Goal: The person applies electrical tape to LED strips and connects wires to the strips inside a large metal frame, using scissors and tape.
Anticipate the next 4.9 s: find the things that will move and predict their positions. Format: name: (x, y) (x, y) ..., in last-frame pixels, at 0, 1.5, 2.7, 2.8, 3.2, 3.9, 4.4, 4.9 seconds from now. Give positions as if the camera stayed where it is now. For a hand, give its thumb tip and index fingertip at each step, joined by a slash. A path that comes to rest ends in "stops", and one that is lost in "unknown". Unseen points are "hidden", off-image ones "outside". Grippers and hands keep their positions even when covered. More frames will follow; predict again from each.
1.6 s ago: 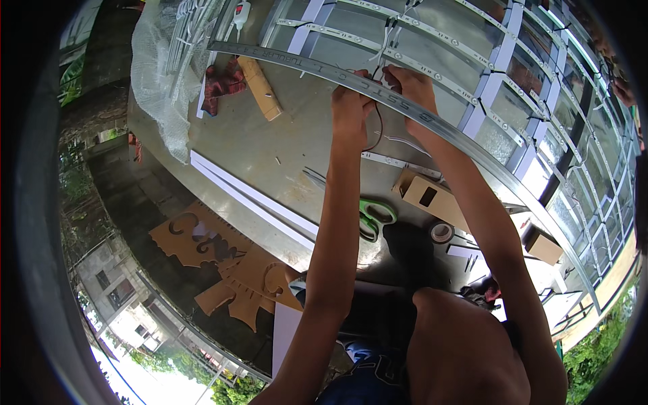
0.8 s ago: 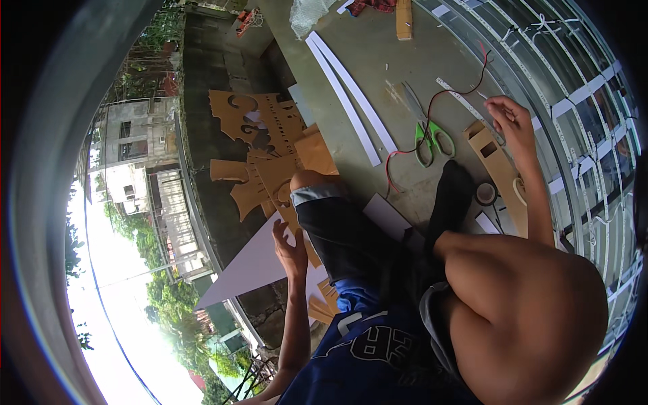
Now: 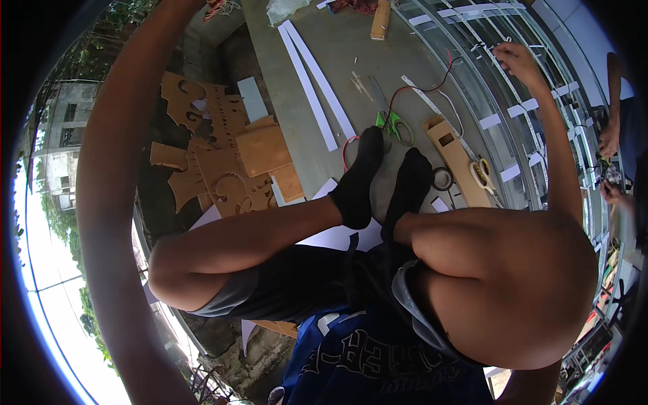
red and black wire: (399, 90) (397, 99) (467, 75) (467, 76) (457, 85) stops
left hand: outside (455, 69)/(454, 66) (465, 55)/(466, 54) (465, 56)/(466, 55) (465, 60)/(465, 58) (465, 58)/(466, 58) (463, 59)/(460, 51) (464, 60)/(458, 53)
right hand: (462, 307)/(451, 303) (469, 56)/(469, 52) (470, 57)/(466, 44) (472, 58)/(468, 47) (470, 58)/(473, 57) (470, 55)/(467, 45) (472, 61)/(474, 64) (475, 54)/(470, 47)

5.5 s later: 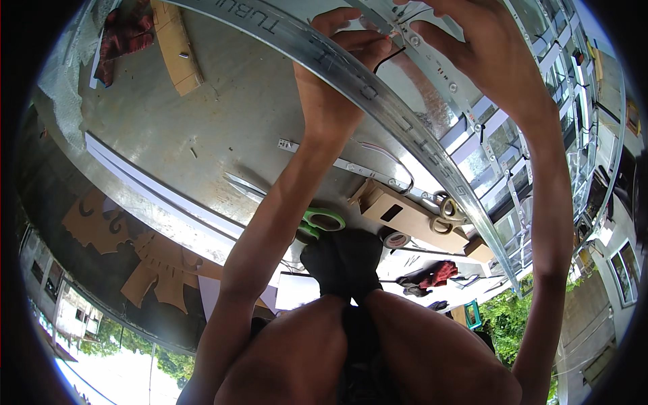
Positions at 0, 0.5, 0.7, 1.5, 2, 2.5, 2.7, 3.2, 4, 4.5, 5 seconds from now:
red and black wire: (380, 64) (386, 58) (387, 54) (389, 51) (391, 51) (285, 170) (282, 179) (395, 42) (386, 63) (360, 134) (354, 136)
left hand: (390, 48)/(365, 17) (393, 45)/(363, 12) (382, 44)/(337, 10) (390, 43)/(375, 25) (380, 40)/(338, 13) (389, 50)/(374, 25) (393, 54)/(370, 11) (395, 55)/(364, 13) (385, 59)/(385, 44) (389, 59)/(385, 42) (388, 50)/(382, 38)
right hand: (426, 30)/(417, 11) (393, 35)/(404, 33) (401, 28)/(413, 37) (400, 33)/(399, 23) (414, 20)/(407, 3) (410, 35)/(412, 28) (413, 32)/(418, 33) (425, 46)/(409, 28) (408, 50)/(411, 58) (409, 52)/(413, 57) (418, 55)/(405, 38)

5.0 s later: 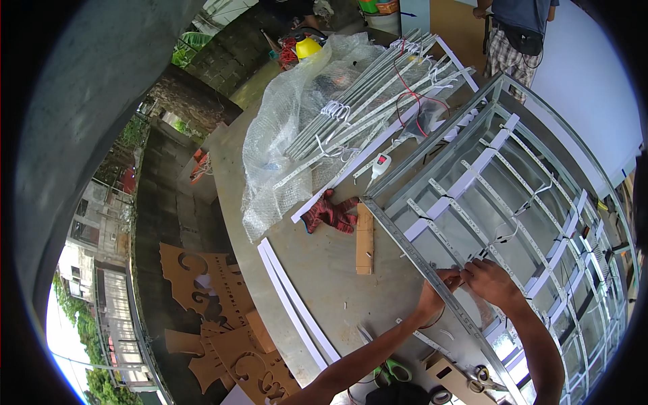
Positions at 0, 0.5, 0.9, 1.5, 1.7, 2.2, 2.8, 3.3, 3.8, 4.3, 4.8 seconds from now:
red and black wire: (435, 322) (432, 325) (429, 322) (438, 320) (435, 318) (428, 322) (422, 325) (415, 319) (419, 318) (409, 318) (408, 322)
left hand: (461, 279)/(459, 273) (460, 280)/(460, 274) (458, 275)/(458, 270) (458, 281)/(458, 274) (455, 278)/(455, 273) (454, 276)/(457, 271) (453, 271)/(455, 273) (456, 280)/(459, 277) (457, 270)/(460, 268) (454, 273)/(459, 268) (448, 269)/(451, 267)
right hand: (473, 281)/(469, 273) (469, 276)/(470, 278) (470, 276)/(470, 269) (462, 280)/(465, 277) (462, 279)/(465, 273) (462, 279)/(463, 272) (466, 276)/(467, 271) (463, 275)/(469, 272) (462, 275)/(465, 272) (459, 274)/(462, 271) (453, 271)/(454, 272)

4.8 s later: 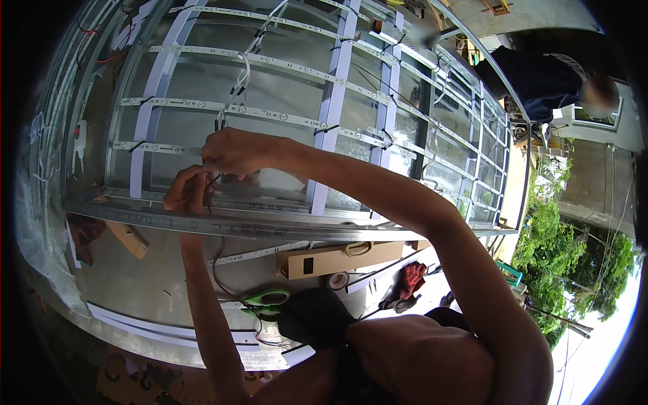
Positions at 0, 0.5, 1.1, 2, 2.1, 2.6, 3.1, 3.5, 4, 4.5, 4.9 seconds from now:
left hand: (202, 174)/(204, 168) (204, 172)/(207, 168) (204, 168)/(205, 161) (194, 175)/(182, 168) (191, 176)/(186, 170) (193, 179)/(188, 165) (205, 182)/(202, 165) (205, 179)/(194, 169) (193, 236)/(186, 233) (162, 275)/(155, 271) (154, 296)/(147, 292)
right hand: (207, 173)/(214, 168) (207, 174)/(221, 168) (204, 159)/(217, 166) (207, 183)/(209, 172) (206, 183)/(207, 169) (206, 184)/(203, 164) (207, 184)/(207, 176) (250, 141)/(240, 124) (275, 164)/(268, 158) (300, 150)/(295, 146) (264, 191)/(282, 164)

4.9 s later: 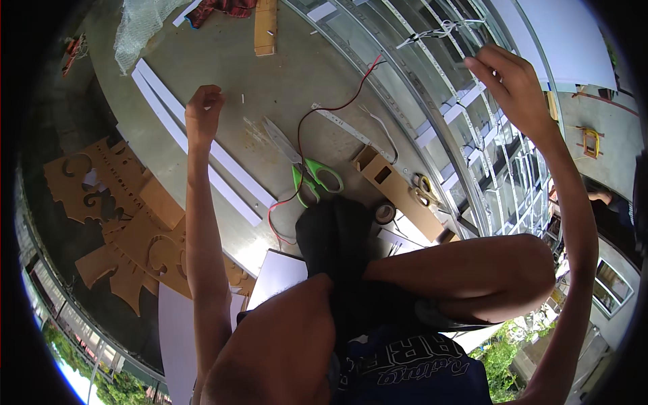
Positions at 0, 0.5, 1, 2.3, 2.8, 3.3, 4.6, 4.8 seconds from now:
black electrical tape roll: (384, 213) (384, 213) (393, 214) (438, 151) (434, 176) (423, 187) (400, 224) (389, 214)
left hand: (222, 96)/(219, 89) (239, 93)/(235, 86) (385, 221)/(381, 220) (401, 159)/(420, 148) (414, 205)/(445, 182) (405, 211)/(437, 190) (412, 222)/(409, 180) (402, 201)/(400, 164)
right hand: (474, 64)/(485, 65) (395, 76)/(412, 47) (454, 143)/(475, 128) (437, 196)/(465, 139) (436, 209)/(465, 167) (447, 209)/(454, 184) (430, 226)/(438, 217) (422, 208)/(431, 208)

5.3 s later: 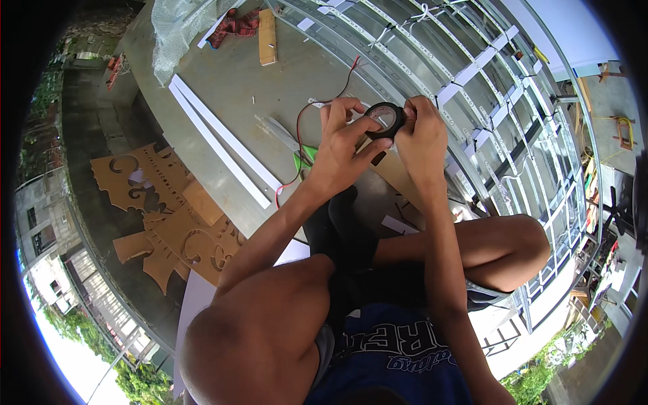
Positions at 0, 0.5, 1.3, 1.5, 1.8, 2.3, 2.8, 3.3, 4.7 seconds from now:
black electrical tape roll: (384, 120) (385, 119) (381, 121) (367, 135) (359, 133) (365, 135) (366, 138) (363, 141) (377, 133)
cream-handled scissors: hidden (421, 177) (421, 177) (421, 177) (421, 177) (407, 194) (396, 194) (397, 194) (437, 181)
left hand: (384, 144)/(376, 127) (405, 120)/(390, 120) (391, 122)/(385, 127) (381, 131)/(367, 132) (377, 129)/(374, 121) (379, 129)/(379, 124) (379, 128)/(381, 124) (382, 126)/(385, 129) (387, 125)/(389, 131)
right hand: (410, 117)/(411, 109) (423, 102)/(426, 95) (414, 86)/(415, 91) (413, 88)/(414, 92) (426, 136)/(432, 137) (409, 180)/(409, 187) (393, 213)/(393, 214) (402, 215)/(417, 207) (436, 204)/(442, 195)

